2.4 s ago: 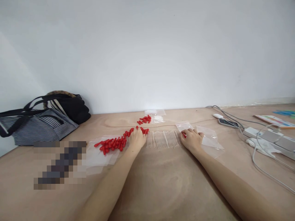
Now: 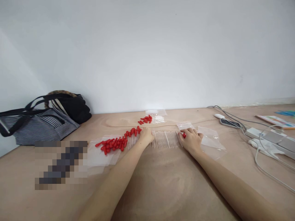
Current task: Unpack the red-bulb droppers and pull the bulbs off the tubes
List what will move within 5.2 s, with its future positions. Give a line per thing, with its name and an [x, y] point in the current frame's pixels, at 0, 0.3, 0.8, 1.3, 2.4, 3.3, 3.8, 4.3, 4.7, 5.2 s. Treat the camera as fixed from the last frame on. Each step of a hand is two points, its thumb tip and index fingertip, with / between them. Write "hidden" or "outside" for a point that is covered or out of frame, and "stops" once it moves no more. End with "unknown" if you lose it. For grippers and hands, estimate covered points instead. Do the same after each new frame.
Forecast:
red rubber bulb: hidden hidden hidden [155, 151] [180, 136] [181, 137] [180, 138] [181, 136] [181, 136] hidden
clear dropper tube: hidden hidden hidden [150, 152] [145, 139] hidden hidden hidden hidden hidden
red rubber bulb: hidden hidden hidden [149, 131] [149, 131] [149, 131] [148, 131] [159, 143] [159, 155] [183, 135]
clear dropper tube: hidden hidden hidden hidden hidden hidden [148, 139] [150, 147] [152, 157] [140, 145]
left hand: [152, 136]/[152, 137] [144, 137]/[143, 139] [146, 138]/[144, 140] [148, 154]/[149, 155] [143, 142]/[145, 144] [147, 135]/[145, 138] [149, 138]/[145, 139] [144, 150]/[145, 152] [148, 157]/[147, 161] [136, 147]/[138, 154]
right hand: [181, 132]/[181, 132] [180, 133]/[180, 133] [177, 135]/[176, 135] [157, 153]/[152, 151] [176, 133]/[177, 136] [179, 134]/[178, 135] [178, 135]/[177, 136] [163, 149]/[161, 141] [160, 154]/[158, 153] [180, 135]/[180, 135]

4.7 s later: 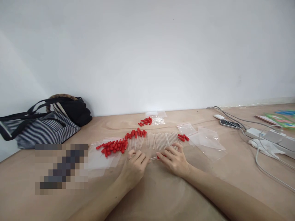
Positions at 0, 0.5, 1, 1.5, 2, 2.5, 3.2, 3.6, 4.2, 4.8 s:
red rubber bulb: [159, 157] [183, 136] [183, 137] [182, 137] [181, 137] hidden hidden hidden hidden hidden
clear dropper tube: [153, 159] [140, 147] [149, 142] [153, 142] hidden hidden hidden hidden hidden hidden
red rubber bulb: hidden hidden hidden hidden hidden [145, 132] [160, 158] [163, 156] [186, 137] hidden
clear dropper tube: hidden hidden hidden hidden hidden hidden [153, 160] [156, 159] [151, 140] hidden
left hand: [149, 159]/[147, 163] [137, 149]/[138, 156] [150, 139]/[152, 140] [156, 138]/[153, 139] [143, 140]/[141, 141] [144, 137]/[140, 139] [148, 159]/[150, 164] [151, 159]/[154, 167] [150, 140]/[151, 141] [144, 136]/[141, 136]
right hand: [160, 156]/[158, 155] [180, 136]/[180, 136] [182, 137]/[184, 140] [180, 137]/[184, 139] [183, 137]/[184, 139] [182, 136]/[183, 139] [164, 155]/[161, 156] [167, 155]/[162, 157] [187, 138]/[189, 141] [187, 135]/[187, 139]

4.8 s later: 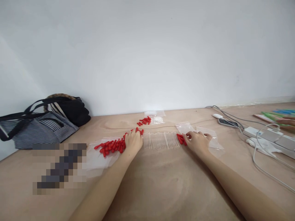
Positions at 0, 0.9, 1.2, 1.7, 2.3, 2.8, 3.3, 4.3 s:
red rubber bulb: hidden [150, 135] [155, 165] [156, 165] [181, 147] [192, 142] stops
clear dropper tube: hidden [145, 141] [150, 164] [151, 165] [149, 161] [145, 140] [149, 140] hidden
red rubber bulb: hidden hidden [142, 131] [142, 131] [142, 131] [142, 131] [142, 131] [150, 131]
left hand: [142, 136]/[140, 136] [143, 142]/[141, 143] [146, 164]/[146, 166] [148, 164]/[148, 167] [146, 160]/[148, 161] [140, 147]/[147, 142] [150, 139]/[151, 143] [140, 141]/[139, 141]
right hand: [185, 134]/[186, 138] [177, 139]/[176, 139] [154, 168]/[153, 163] [156, 165]/[157, 166] [181, 147]/[180, 147] [189, 140]/[190, 139] [190, 139]/[191, 138] [189, 139]/[188, 137]

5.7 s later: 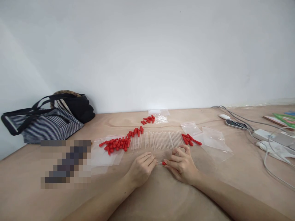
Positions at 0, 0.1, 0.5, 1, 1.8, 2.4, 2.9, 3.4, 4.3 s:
red rubber bulb: [165, 163] [165, 163] [186, 137] [188, 140] hidden hidden hidden hidden hidden
clear dropper tube: [159, 162] [159, 163] [151, 153] [146, 140] hidden hidden hidden hidden hidden
red rubber bulb: hidden hidden hidden hidden [141, 130] [159, 162] [161, 162] [180, 142] [186, 140]
clear dropper tube: hidden hidden hidden hidden hidden [153, 159] [156, 161] [150, 152] [148, 140]
left hand: [156, 162]/[158, 163] [154, 161]/[156, 162] [149, 153]/[151, 154] [144, 138]/[144, 139] [141, 134]/[137, 138] [151, 160]/[153, 160] [151, 161]/[154, 162] [146, 152]/[148, 154] [148, 138]/[147, 139]
right hand: [166, 164]/[164, 164] [168, 163]/[166, 164] [184, 139]/[184, 138] [189, 135]/[191, 137] [189, 135]/[191, 137] [158, 174]/[157, 160] [161, 161]/[162, 163] [179, 142]/[178, 142] [188, 135]/[188, 136]

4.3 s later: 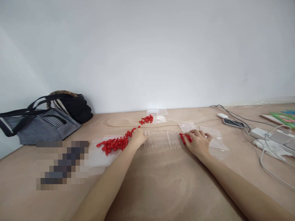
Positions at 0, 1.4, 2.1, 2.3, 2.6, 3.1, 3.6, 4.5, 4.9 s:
red rubber bulb: hidden [160, 159] [178, 144] [186, 140] [187, 140] hidden hidden hidden hidden
clear dropper tube: hidden [154, 159] [143, 147] [141, 138] [142, 139] hidden hidden hidden hidden
red rubber bulb: hidden hidden hidden hidden hidden [139, 130] [140, 129] [160, 162] [159, 163]
clear dropper tube: hidden hidden hidden hidden hidden hidden [140, 139] [154, 161] [154, 163]
left hand: [146, 138]/[145, 139] [150, 157]/[149, 162] [140, 148]/[141, 151] [139, 140]/[140, 144] [140, 136]/[141, 139] [139, 134]/[137, 136] [140, 132]/[137, 135] [153, 162]/[154, 160] [152, 162]/[151, 162]
right hand: [186, 135]/[186, 136] [160, 159]/[160, 159] [177, 144]/[176, 142] [182, 140]/[184, 140] [183, 140]/[185, 141] [184, 138]/[186, 137] [184, 137]/[186, 137] [158, 164]/[156, 157] [161, 161]/[158, 162]

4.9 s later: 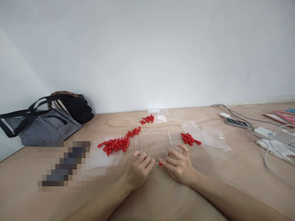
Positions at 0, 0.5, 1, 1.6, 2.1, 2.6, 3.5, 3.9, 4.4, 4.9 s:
red rubber bulb: [161, 163] [178, 145] [188, 141] hidden hidden hidden hidden hidden hidden hidden
clear dropper tube: [156, 163] [143, 143] hidden hidden hidden hidden hidden hidden hidden hidden
red rubber bulb: hidden hidden hidden [136, 131] [153, 138] [162, 163] [194, 142] [197, 144] [196, 145] [196, 146]
clear dropper tube: hidden hidden hidden hidden [146, 142] [157, 164] [146, 144] [146, 139] hidden hidden
left hand: [153, 162]/[153, 163] [141, 145]/[143, 146] unknown
right hand: [163, 162]/[160, 162] [179, 145]/[176, 144] [185, 140]/[186, 140] [185, 139]/[186, 140] [179, 146]/[179, 142] [165, 163]/[163, 163] [197, 144]/[197, 145] [195, 146]/[194, 144] [189, 147]/[194, 146] [188, 144]/[194, 146]

